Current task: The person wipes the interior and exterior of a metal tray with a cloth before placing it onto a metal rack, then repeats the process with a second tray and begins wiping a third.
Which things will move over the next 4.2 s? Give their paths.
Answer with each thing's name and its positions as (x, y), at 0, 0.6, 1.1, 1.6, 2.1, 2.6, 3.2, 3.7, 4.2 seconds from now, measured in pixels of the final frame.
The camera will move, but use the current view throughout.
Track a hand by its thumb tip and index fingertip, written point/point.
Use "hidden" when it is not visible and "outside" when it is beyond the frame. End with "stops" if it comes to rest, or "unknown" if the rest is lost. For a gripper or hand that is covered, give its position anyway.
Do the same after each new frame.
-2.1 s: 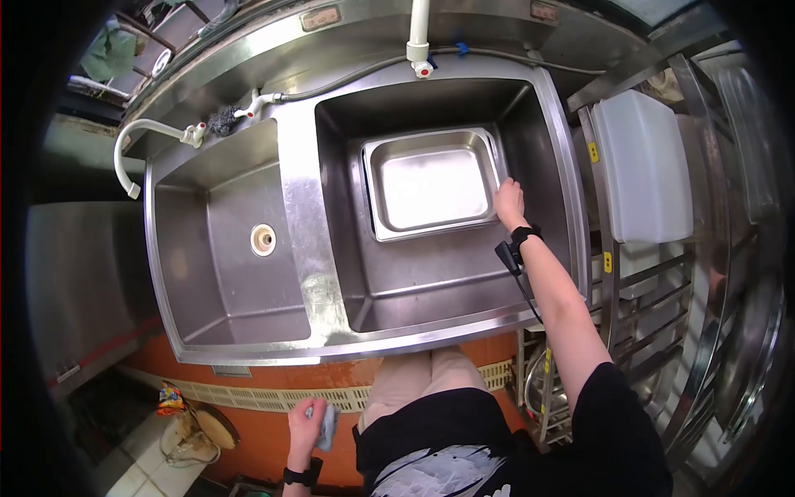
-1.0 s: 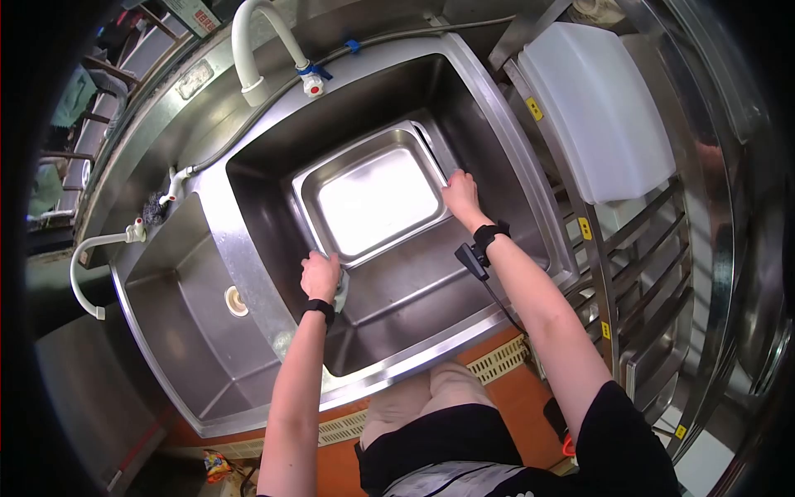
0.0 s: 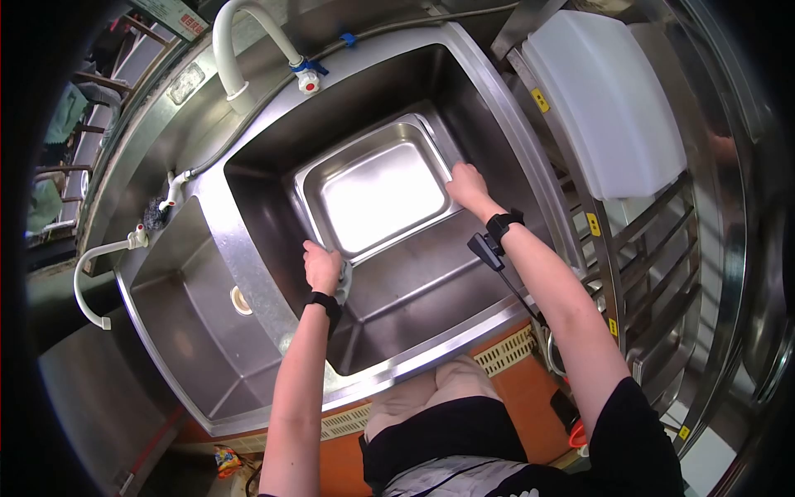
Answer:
deep steel tray: (375, 190) (376, 186) (404, 359) (399, 383) (396, 365) (393, 364) (368, 352) (368, 358) (378, 364)
light blue-green cloth: (343, 281) (326, 291) (370, 448) (370, 453) (320, 414) (348, 424) (455, 402) (394, 417) (357, 439)
left hand: (335, 254)/(314, 246) (321, 253)/(305, 245) (362, 427)/(345, 421) (361, 438)/(343, 430) (314, 412)/(296, 398) (344, 426)/(334, 418) (458, 411)/(453, 399) (397, 416)/(389, 417) (354, 435)/(340, 431)
right hand: (453, 182)/(455, 177) (455, 166)/(465, 158) (497, 335)/(508, 333) (479, 356)/(492, 352) (470, 354)/(478, 343) (468, 353)/(474, 343) (445, 351)/(448, 348) (440, 358)/(449, 355) (456, 345)/(467, 345)

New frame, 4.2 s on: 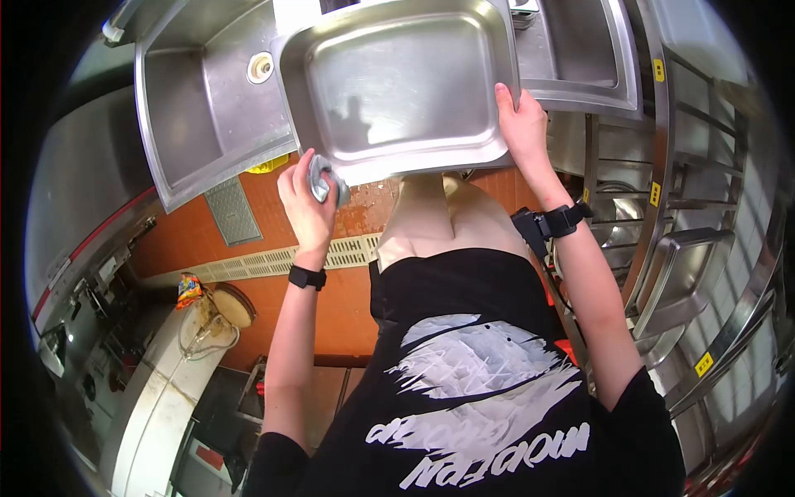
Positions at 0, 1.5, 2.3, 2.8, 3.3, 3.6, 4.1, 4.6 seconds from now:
deep steel tray: (397, 87) (393, 100) (401, 100) (407, 99) (401, 92) (398, 91) (388, 92) (378, 78)
light blue-green cloth: (328, 181) (468, 7) (346, 12) (311, 55) (311, 169) (300, 156) (278, 74) (335, 160)
left hand: (326, 178)/(313, 158) (490, 25)/outside (369, 24)/(369, 3) (296, 50)/(289, 30) (311, 155)/(286, 153) (298, 146)/(286, 140) (285, 76)/(274, 66) (347, 171)/(343, 146)
right hand: (499, 88)/(508, 105) (503, 103)/(510, 114) (497, 103)/(506, 99) (500, 108)/(509, 101) (500, 110)/(509, 101) (508, 106)/(520, 96) (489, 89)/(500, 82) (473, 111)/(486, 110)

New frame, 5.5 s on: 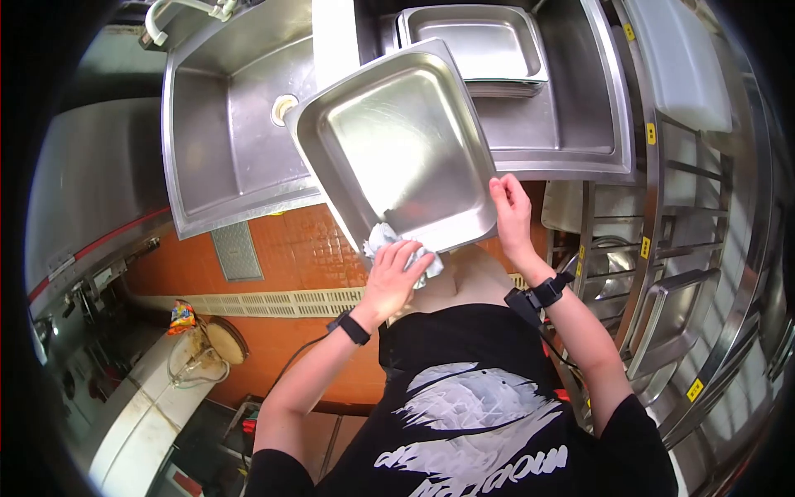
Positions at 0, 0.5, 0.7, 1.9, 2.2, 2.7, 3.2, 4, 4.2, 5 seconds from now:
deep steel tray: (393, 152) (417, 167) (423, 168) (419, 137) (419, 143) (421, 141) (400, 155) (399, 168) (403, 178) (402, 180)
light blue-green cloth: (400, 251) (347, 141) (358, 148) (437, 214) (492, 190) (486, 170) (457, 91) (352, 190) (327, 154) (358, 165)
left hand: (409, 282)/(432, 256) (355, 170)/(368, 137) (348, 159)/(367, 132) (437, 236)/(437, 212) (494, 211)/(487, 200) (493, 184)/(479, 166) (461, 105)/(447, 83) (346, 209)/(353, 197) (320, 167)/(325, 152) (351, 195)/(358, 156)
right hand: (490, 181)/(496, 196) (500, 171)/(515, 182) (504, 172)/(519, 181) (510, 162)/(519, 176) (513, 166)/(515, 183) (509, 173)/(506, 186) (500, 178)/(498, 189) (491, 180)/(493, 190) (492, 183)/(497, 192) (494, 184)/(501, 194)

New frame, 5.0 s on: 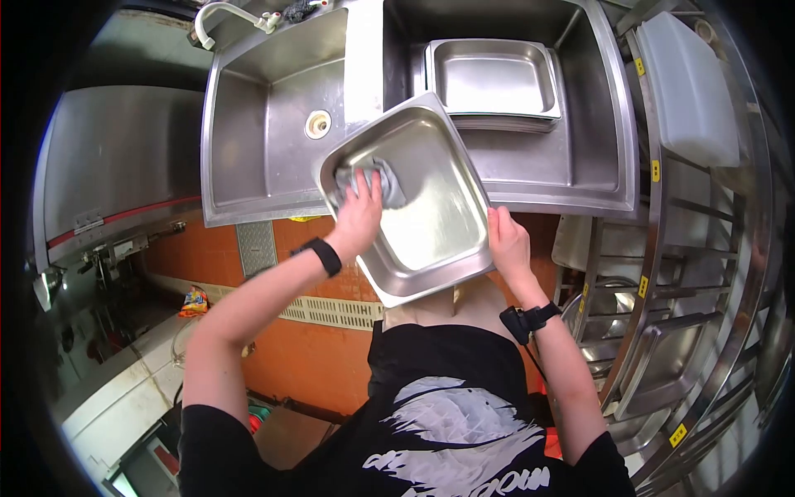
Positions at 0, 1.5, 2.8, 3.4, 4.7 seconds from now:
deep steel tray: (407, 201) (405, 195) (415, 171) (419, 170) (659, 157)
light blue-green cloth: (373, 184) (436, 159) (479, 217) (379, 240) (399, 154)
left hand: (364, 210)/(373, 176) (413, 181)/(425, 166) (476, 224)/(484, 201) (389, 273)/(400, 249) (437, 122)/(453, 115)
right hand: (491, 212)/(497, 223) (491, 213)/(495, 225) (488, 203)/(496, 217) (486, 204)/(499, 216) (722, 263)/(703, 221)

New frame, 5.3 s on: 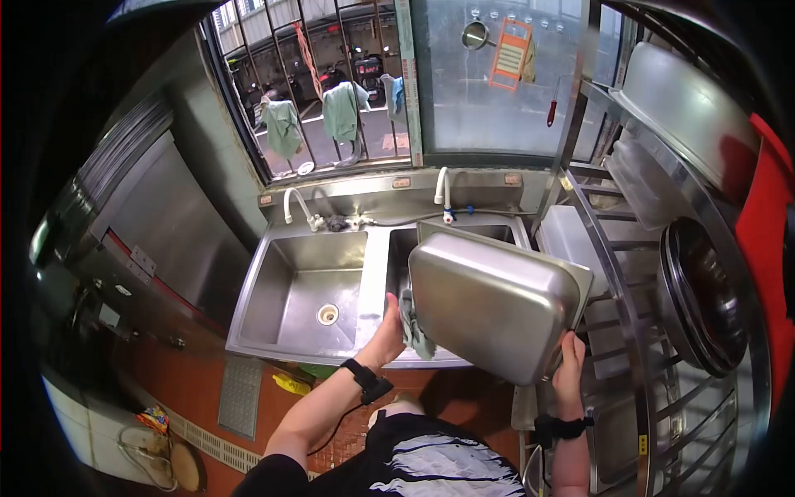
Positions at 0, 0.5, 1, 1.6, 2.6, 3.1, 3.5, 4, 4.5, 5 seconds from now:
deep steel tray: (494, 304) (481, 313) (473, 336) (475, 341) (502, 262) (474, 246) (466, 234) (474, 286) (462, 300) (524, 310)
light blue-green cloth: (414, 323) (397, 301) (416, 284) (445, 288) (477, 323) (354, 241) (467, 326) (390, 259) (402, 275) (457, 353)
left hand: (392, 293)/(427, 302) (392, 281)/(407, 278) (418, 289)/(409, 286) (445, 283)/(437, 287) (491, 361)/(492, 353) (339, 237)/(344, 228) (498, 351)/(510, 329) (392, 263)/(388, 243) (400, 274)/(394, 260) (452, 348)/(456, 319)
right hand: (571, 332)/(555, 335) (558, 343)/(552, 362) (515, 359)/(525, 368) (510, 353)/(508, 359) (567, 272)/(542, 264) (566, 284)/(543, 264) (553, 277)/(528, 258) (556, 320)/(535, 304) (530, 340)/(512, 335) (507, 364)/(519, 360)

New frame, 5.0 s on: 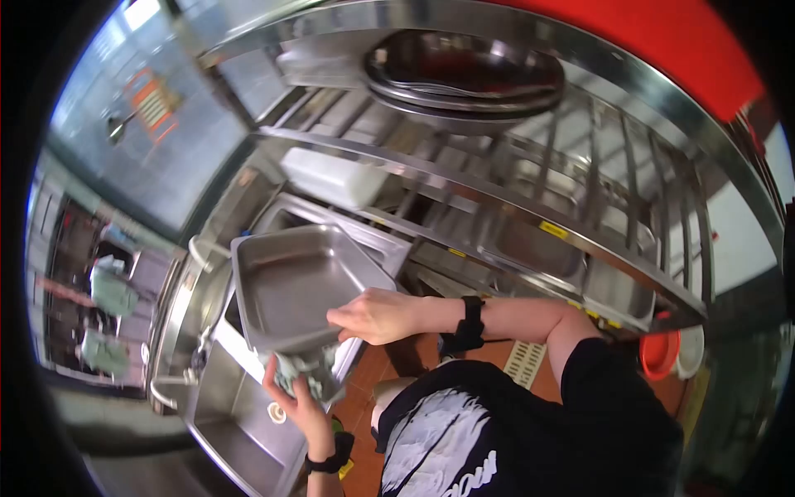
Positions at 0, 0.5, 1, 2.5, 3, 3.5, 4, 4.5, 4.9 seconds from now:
deep steel tray: (304, 286) (469, 252) (540, 215) hidden hidden hidden (520, 247) stops
deep steel tray: (303, 290) (303, 290) (303, 290) (309, 297) (311, 296) (298, 325) (329, 397) (330, 412) (336, 410)
light blue-green cloth: (308, 373) (345, 373) (385, 356) (319, 381) (298, 364) (281, 382) (315, 448) (321, 459) (278, 429)
left hand: (299, 375)/(276, 354) (341, 379)/(338, 358) (382, 370)/(393, 349) (321, 387)/(311, 371) (302, 370)/(294, 355) (280, 383)/(268, 382) (319, 446)/(310, 448) (323, 457)/(315, 459) (270, 425)/(260, 423)
right hand: (346, 334)/(351, 318) (508, 310)/(502, 306) (546, 262)/(548, 259) (332, 265)/(334, 259) (332, 268)/(332, 260) (343, 292)/(338, 275) (361, 361)/(353, 349) (353, 377)/(350, 367) (357, 381)/(353, 372)

